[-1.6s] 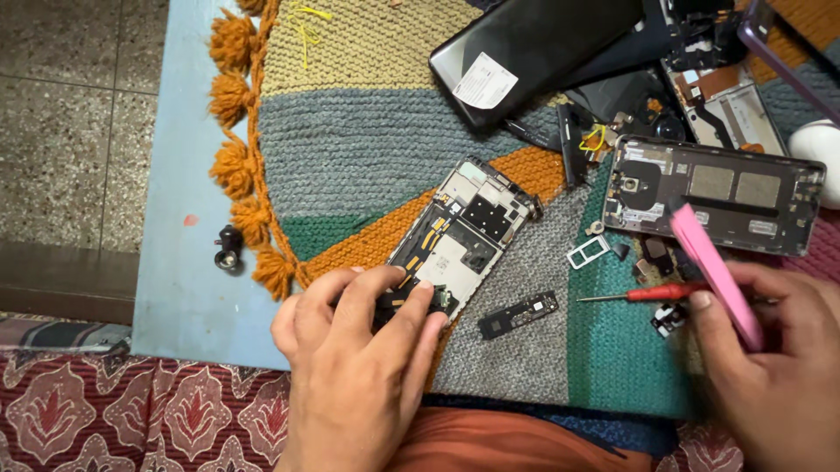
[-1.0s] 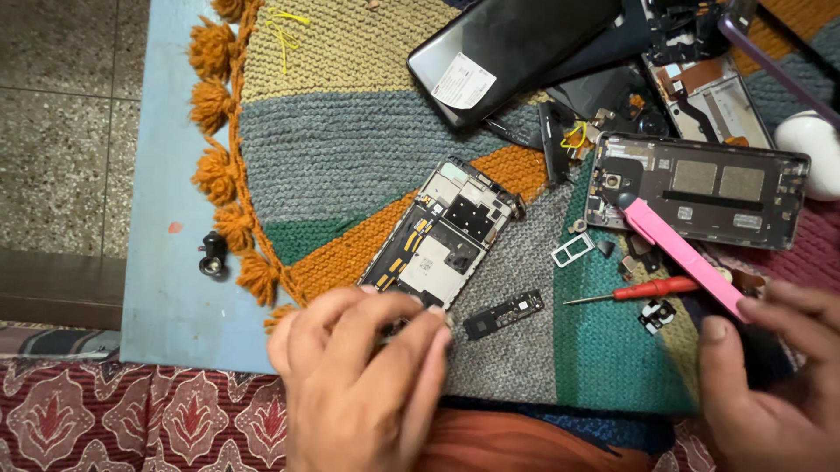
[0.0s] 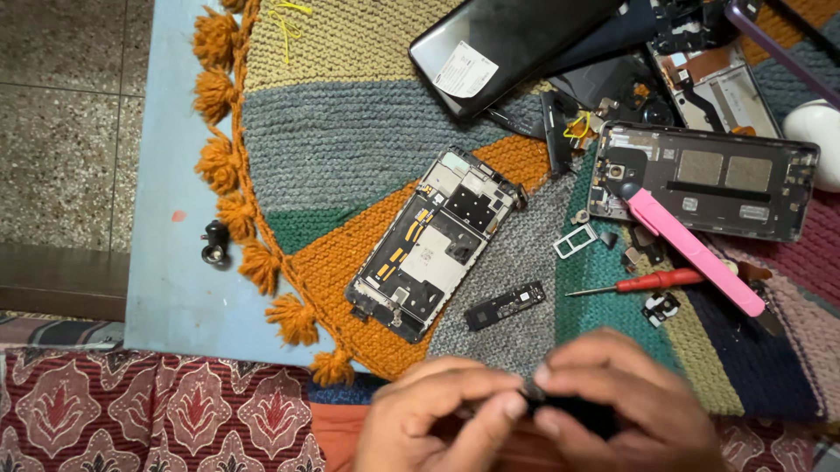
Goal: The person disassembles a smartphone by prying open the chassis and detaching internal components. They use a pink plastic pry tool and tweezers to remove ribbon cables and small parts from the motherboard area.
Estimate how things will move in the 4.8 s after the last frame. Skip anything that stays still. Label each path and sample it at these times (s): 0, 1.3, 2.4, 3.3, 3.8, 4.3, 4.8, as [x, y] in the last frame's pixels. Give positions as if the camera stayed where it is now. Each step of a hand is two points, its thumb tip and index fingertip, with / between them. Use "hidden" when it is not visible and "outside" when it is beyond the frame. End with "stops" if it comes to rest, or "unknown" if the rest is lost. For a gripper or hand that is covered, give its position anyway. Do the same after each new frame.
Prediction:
black rectangular speaker module: [504, 305] [507, 292] [539, 340] [554, 353] [551, 361] [550, 377] [548, 360]
black ribbon cable with small circuit board: [564, 409] [673, 297] [506, 323] [500, 352] [497, 387] [492, 388] [487, 343]
left hand: [515, 410]/[513, 390] [482, 324]/[476, 284] [511, 370]/[510, 352] [523, 386]/[526, 361] [529, 393]/[529, 364] [530, 397]/[526, 380] [521, 383]/[507, 341]
right hand: [541, 416]/[550, 376] [729, 354]/[724, 334] [591, 371]/[591, 326] [578, 376]/[591, 341] [568, 381]/[578, 340] [561, 401]/[573, 351] [572, 386]/[570, 346]

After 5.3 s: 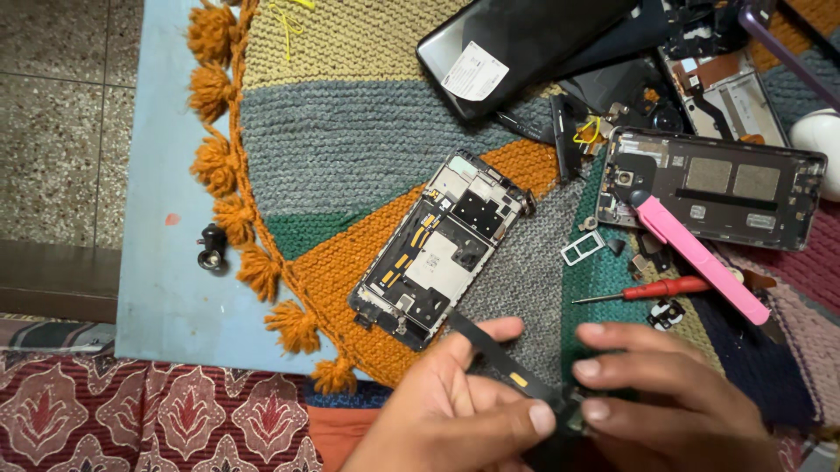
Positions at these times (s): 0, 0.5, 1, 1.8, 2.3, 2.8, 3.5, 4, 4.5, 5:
black rectangular speaker module: [570, 413] [576, 382] [528, 401] [529, 381] [532, 390] [531, 392] [531, 391] [521, 398] [515, 402] [522, 385]
black ribbon cable with small circuit board: [509, 370] [550, 395] hidden hidden hidden hidden hidden hidden hidden hidden
left hand: [527, 419]/[519, 340] [545, 435]/[523, 369] [534, 421]/[529, 399] [518, 404]/[523, 394] [511, 396]/[512, 387] [515, 395]/[512, 402] [515, 399]/[513, 373] [516, 405]/[517, 394] [520, 411]/[522, 397] [523, 408]/[522, 375]
right hand: [579, 421]/[592, 401] [600, 401]/[598, 370] [558, 412]/[555, 385] [549, 405]/[560, 356] [525, 416]/[549, 358] [530, 420]/[549, 371] [524, 407]/[542, 366] [515, 426]/[532, 381] [520, 422]/[539, 387] [546, 402]/[550, 360]

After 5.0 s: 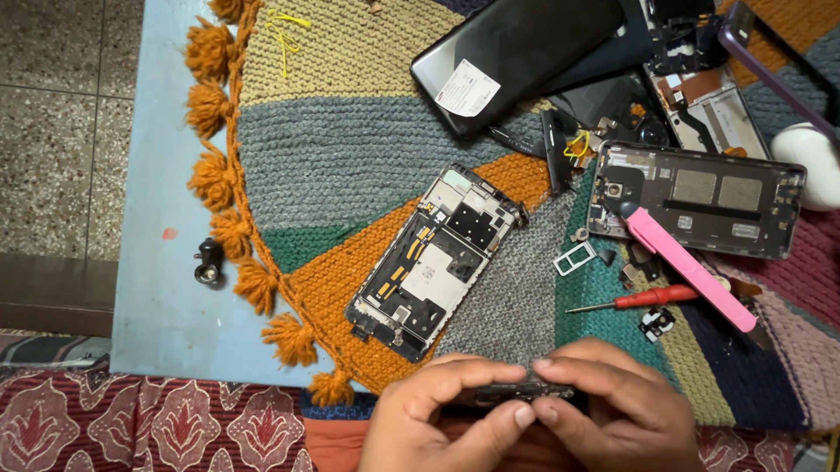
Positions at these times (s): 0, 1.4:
black rectangular speaker module: [518, 393] [546, 397]
right hand: [542, 410]/[546, 368] [553, 414]/[565, 404]

